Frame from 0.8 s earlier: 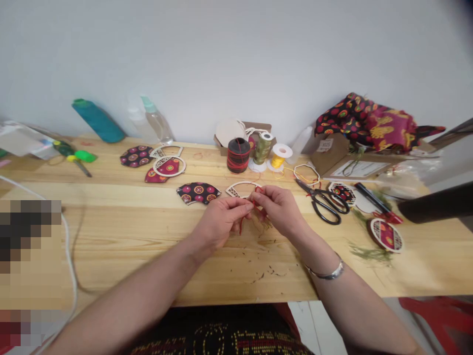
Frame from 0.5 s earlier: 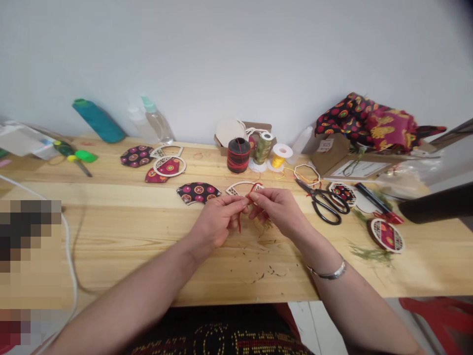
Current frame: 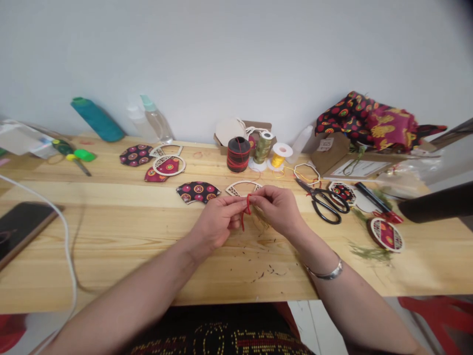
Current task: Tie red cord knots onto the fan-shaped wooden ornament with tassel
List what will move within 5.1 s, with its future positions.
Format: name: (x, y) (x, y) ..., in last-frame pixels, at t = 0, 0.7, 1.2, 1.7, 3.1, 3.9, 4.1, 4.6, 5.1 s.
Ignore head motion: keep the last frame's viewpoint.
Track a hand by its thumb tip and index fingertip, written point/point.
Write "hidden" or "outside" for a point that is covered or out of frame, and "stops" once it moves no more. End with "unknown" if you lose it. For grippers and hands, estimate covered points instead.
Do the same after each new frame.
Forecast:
red cord with pale beads: (248, 205) (253, 199) (258, 195) (253, 199) (255, 199) (249, 197) (247, 199) (239, 201) (240, 204)
left hand: (253, 203)/(253, 205) (257, 206)/(254, 211) (257, 208)/(257, 212) (252, 203)/(249, 186) (256, 202)/(254, 203) (247, 196)/(246, 199) (246, 195)/(246, 198) (245, 195)/(242, 199) (247, 196)/(246, 199)
right hand: (250, 197)/(249, 201) (255, 192)/(254, 198) (253, 189)/(258, 198) (249, 193)/(254, 201) (249, 195)/(254, 200) (250, 196)/(250, 204) (248, 200)/(249, 205) (244, 216)/(244, 220) (246, 200)/(245, 192)

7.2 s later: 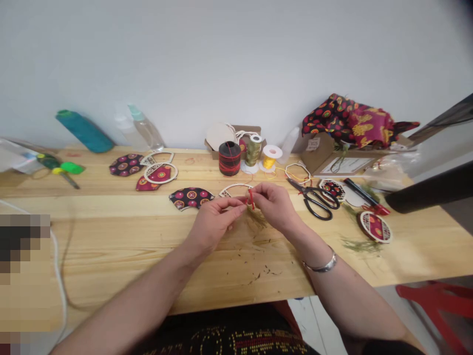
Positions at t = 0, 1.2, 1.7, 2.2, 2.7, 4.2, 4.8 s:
left hand: (248, 206)/(246, 209) (248, 209)/(250, 196) (245, 206)/(248, 205) (246, 207)/(246, 208) (240, 201)/(239, 203) (245, 206)/(246, 208) (242, 203)/(242, 204)
right hand: (249, 194)/(250, 200) (240, 198)/(246, 204) (240, 200)/(246, 203) (239, 201)/(248, 205) (242, 201)/(240, 203) (238, 198)/(244, 201) (238, 199)/(238, 203)

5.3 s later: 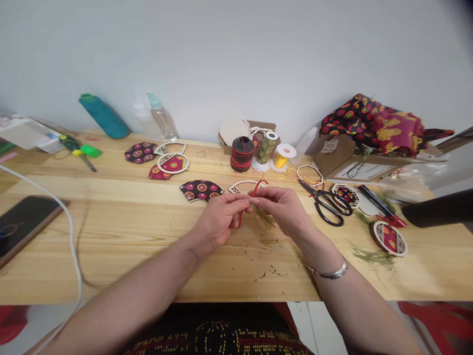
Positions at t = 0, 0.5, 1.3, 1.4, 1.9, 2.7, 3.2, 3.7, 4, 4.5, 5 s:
red cord with pale beads: (252, 197) (260, 199) (265, 196) (265, 196) (263, 197) (261, 200) (261, 201) (255, 198) (249, 200) (243, 200) (249, 207)
left hand: (254, 200)/(253, 201) (256, 200)/(256, 203) (260, 209)/(261, 211) (260, 209)/(262, 210) (254, 206)/(254, 206) (255, 202)/(258, 200) (258, 202)/(257, 204) (253, 196)/(251, 200) (251, 195)/(250, 197) (248, 194)/(246, 199) (255, 201)/(254, 203)
right hand: (250, 199)/(248, 198) (253, 195)/(257, 200) (259, 190)/(261, 198) (257, 189)/(262, 199) (255, 189)/(263, 198) (252, 196)/(256, 201) (252, 197)/(257, 202) (257, 196)/(252, 200) (253, 202)/(251, 205) (249, 216)/(248, 224) (251, 199)/(250, 195)

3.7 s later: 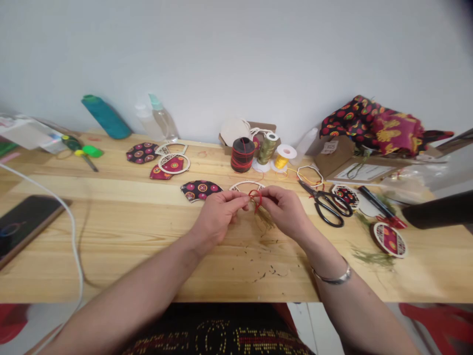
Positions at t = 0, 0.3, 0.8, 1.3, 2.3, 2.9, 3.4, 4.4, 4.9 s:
red cord with pale beads: (255, 198) (249, 200) (243, 200) (249, 207) (256, 197) (257, 197) (259, 198) (260, 200) (262, 200)
left hand: (253, 197)/(251, 201) (251, 195)/(250, 198) (249, 195)/(246, 199) (255, 202)/(254, 203) (260, 207)/(258, 212) (260, 206)/(257, 212) (263, 204)/(261, 209) (260, 201)/(255, 207) (261, 203)/(256, 206)
right hand: (257, 197)/(253, 200) (253, 202)/(252, 205) (249, 217)/(248, 225) (252, 199)/(251, 196) (254, 195)/(258, 204) (255, 193)/(260, 203) (256, 191)/(259, 201) (251, 197)/(253, 201) (252, 194)/(258, 203)

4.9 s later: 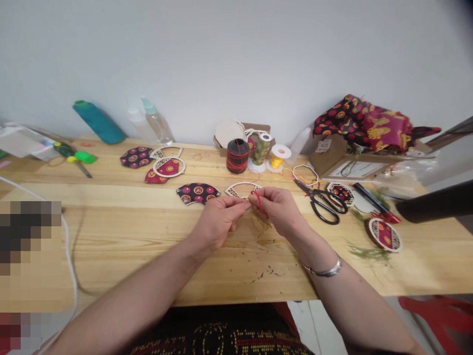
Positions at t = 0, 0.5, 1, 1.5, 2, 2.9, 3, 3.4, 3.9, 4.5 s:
red cord with pale beads: (257, 201) (250, 201) (255, 196) (258, 194) (254, 197) (252, 201) (252, 201) (254, 202) (250, 199) (241, 200)
left hand: (255, 203)/(252, 207) (255, 203)/(251, 208) (254, 205)/(253, 208) (254, 210)/(258, 211) (250, 206)/(249, 211) (253, 205)/(254, 206) (254, 205)/(253, 206) (255, 205)/(252, 208) (249, 199)/(247, 202) (245, 197)/(243, 200)
right hand: (246, 195)/(253, 204) (252, 197)/(254, 207) (256, 191)/(257, 200) (254, 186)/(257, 200) (252, 188)/(259, 199) (247, 198)/(253, 204) (247, 198)/(253, 204) (248, 198)/(253, 204) (254, 198)/(251, 204) (245, 212)/(244, 215)

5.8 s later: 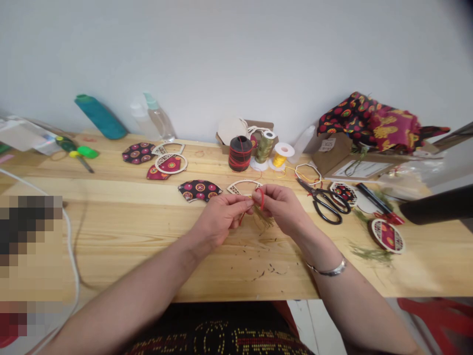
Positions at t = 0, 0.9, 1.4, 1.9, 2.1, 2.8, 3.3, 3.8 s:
red cord with pale beads: (259, 199) (247, 201) (247, 199) (247, 207) (249, 198) (254, 195) stops
left hand: (257, 200)/(256, 205) (256, 198)/(253, 205) (250, 194)/(249, 188) (241, 187)/(242, 194) (239, 182)/(241, 185) (252, 201)/(254, 201) (257, 207)/(260, 209) (254, 200)/(249, 199)
right hand: (250, 194)/(255, 201) (254, 194)/(251, 199) (256, 195)/(253, 200) (251, 207)/(253, 211) (254, 198)/(257, 203) (256, 193)/(258, 197) stops

